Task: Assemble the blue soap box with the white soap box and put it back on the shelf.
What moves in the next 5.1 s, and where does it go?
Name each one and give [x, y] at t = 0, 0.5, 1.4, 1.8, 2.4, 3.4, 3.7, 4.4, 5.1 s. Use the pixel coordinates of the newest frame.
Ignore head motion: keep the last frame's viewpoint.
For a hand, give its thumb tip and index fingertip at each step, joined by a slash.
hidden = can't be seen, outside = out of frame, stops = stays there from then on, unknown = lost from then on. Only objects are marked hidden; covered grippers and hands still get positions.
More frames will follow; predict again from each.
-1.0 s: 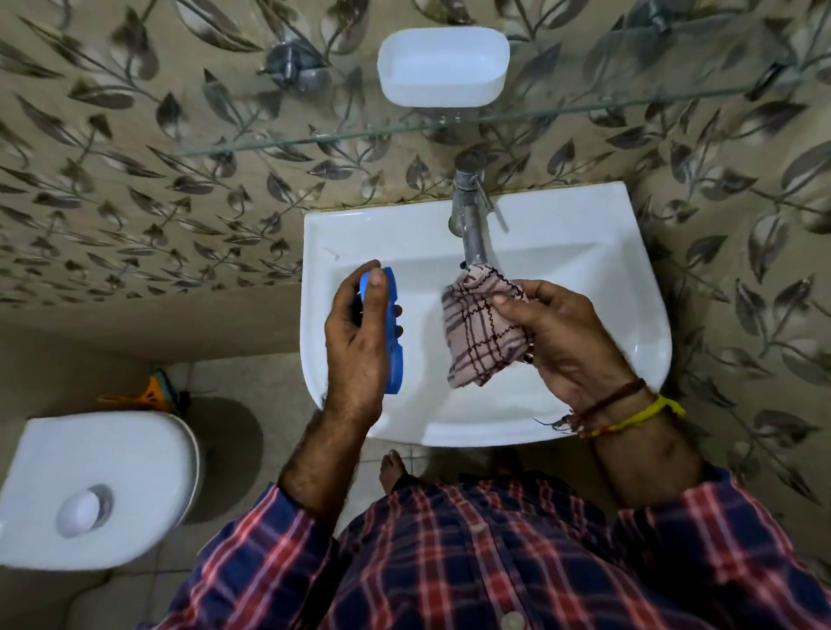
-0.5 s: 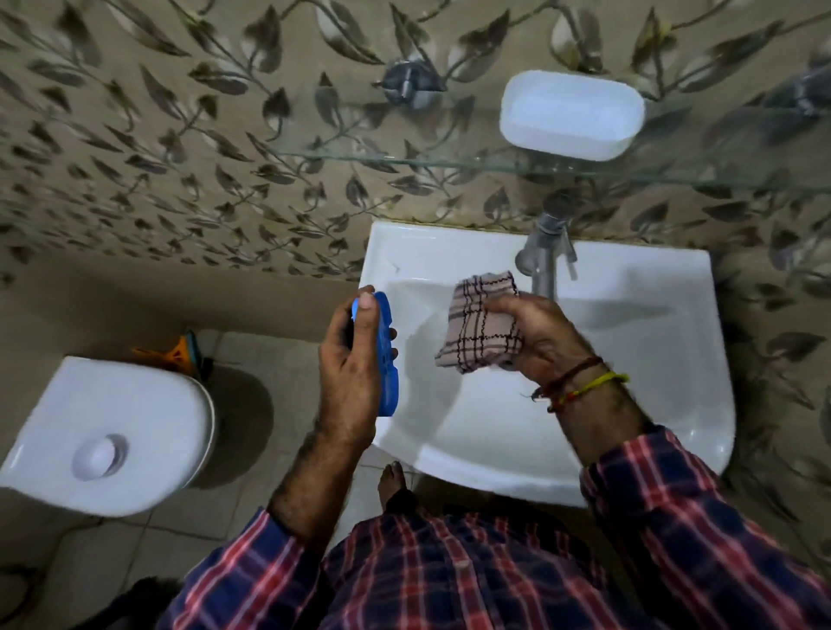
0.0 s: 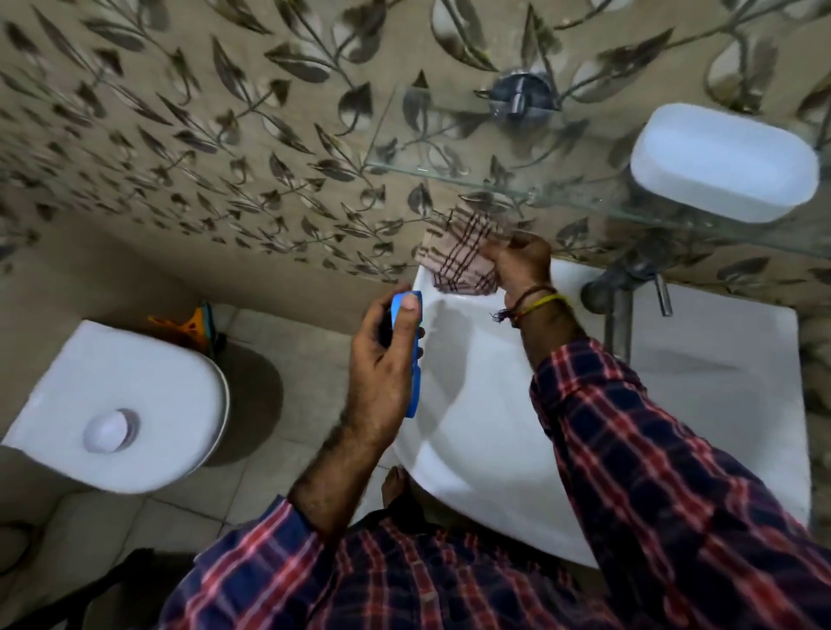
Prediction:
checkered cloth: [460, 249] [469, 262] [633, 420] stops
blue soap box base: [409, 353] [445, 338] [596, 329] [600, 329] [584, 417] [580, 381] [596, 389] [601, 389] [610, 386]
white soap box lid: [723, 162] [723, 162] [723, 162] [721, 162] [808, 276] [644, 398] [626, 393] [632, 384] [626, 380]
left hand: [408, 299]/[420, 298] [464, 280]/[464, 280] [583, 267]/[627, 278] [573, 263]/[641, 290] [645, 404]/[613, 365] [586, 334]/[587, 295] [609, 346]/[603, 297] [601, 346]/[602, 295] [613, 343]/[607, 296]
right hand: [480, 250]/[495, 243] [487, 273]/[510, 257] [781, 183]/[826, 141] [747, 180]/[763, 182] outside [651, 390]/[675, 331] [640, 377]/[665, 324] [661, 367]/[680, 314] [673, 371]/[674, 305]

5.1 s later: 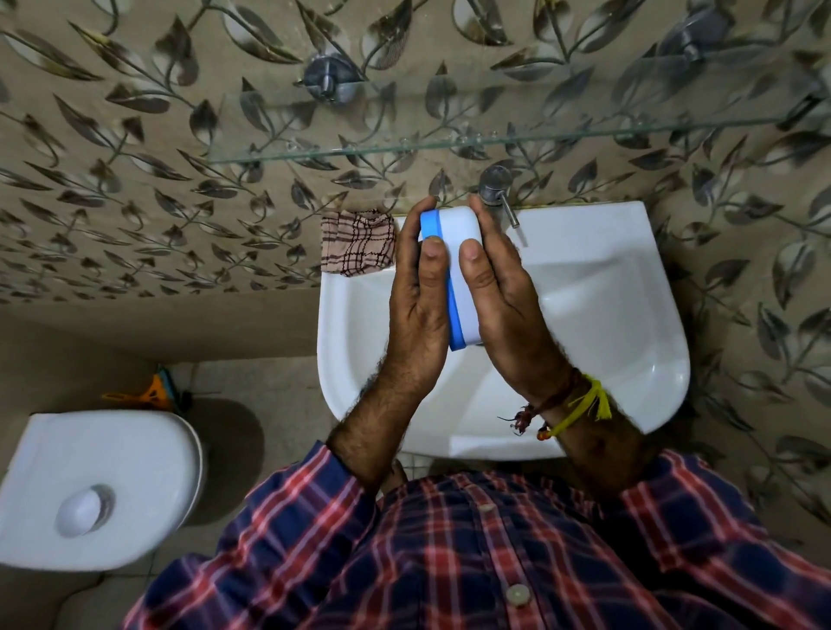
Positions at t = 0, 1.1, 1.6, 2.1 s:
blue soap box base: [445, 279] [469, 189] [468, 122] [465, 125]
white soap box lid: [465, 274] [470, 142] [466, 78] [468, 81]
left hand: [427, 241]/[428, 212] [422, 177]/[391, 151] [419, 112]/[401, 87] [418, 110]/[404, 87]
right hand: [468, 245]/[473, 201] [490, 206]/[498, 119] [499, 128]/[509, 57] [499, 124]/[512, 62]

